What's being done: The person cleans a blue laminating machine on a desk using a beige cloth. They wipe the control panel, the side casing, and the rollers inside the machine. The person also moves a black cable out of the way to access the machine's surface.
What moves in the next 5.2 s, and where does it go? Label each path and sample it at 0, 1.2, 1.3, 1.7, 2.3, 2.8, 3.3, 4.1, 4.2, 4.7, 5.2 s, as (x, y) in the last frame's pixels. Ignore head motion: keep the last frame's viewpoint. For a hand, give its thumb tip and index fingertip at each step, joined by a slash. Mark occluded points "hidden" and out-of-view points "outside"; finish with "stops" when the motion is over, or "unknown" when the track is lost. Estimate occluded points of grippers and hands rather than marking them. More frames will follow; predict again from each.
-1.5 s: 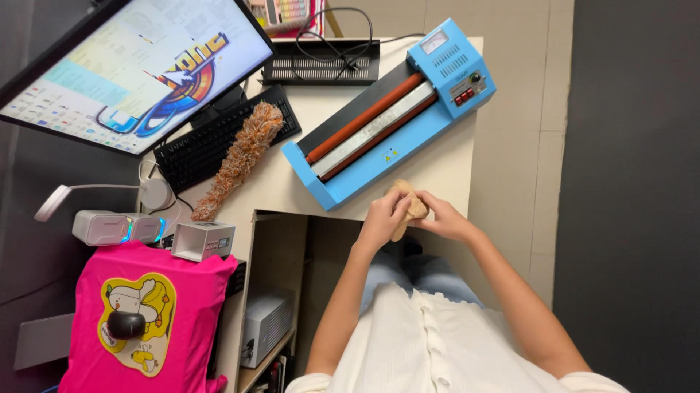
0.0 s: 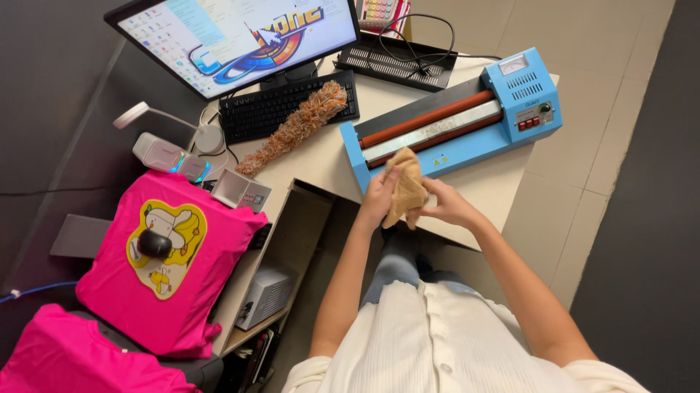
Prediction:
beige cloth: (406, 187) (426, 93) (448, 76) (407, 93) (425, 71) (430, 79) (482, 101) (624, 160) (637, 161) (648, 117) (643, 49)
left hand: (397, 168)/(407, 168) (378, 95)/(382, 95) (387, 88)/(390, 87) (399, 70)/(403, 71) (395, 72)/(398, 71) (398, 67)/(401, 69) (465, 97)/(465, 87) (593, 151)/(595, 142) (605, 150)/(606, 140) (568, 107)/(566, 101) (507, 114)/(485, 116)
right hand: (415, 211)/(414, 175) (438, 104)/(432, 98) (454, 84)/(448, 74) (409, 110)/(403, 106) (418, 87)/(415, 76) (440, 72)/(444, 69) (504, 97)/(497, 91) (680, 153)/(633, 147) (696, 149)/(649, 142) (682, 109)/(653, 101) (673, 29)/(637, 27)

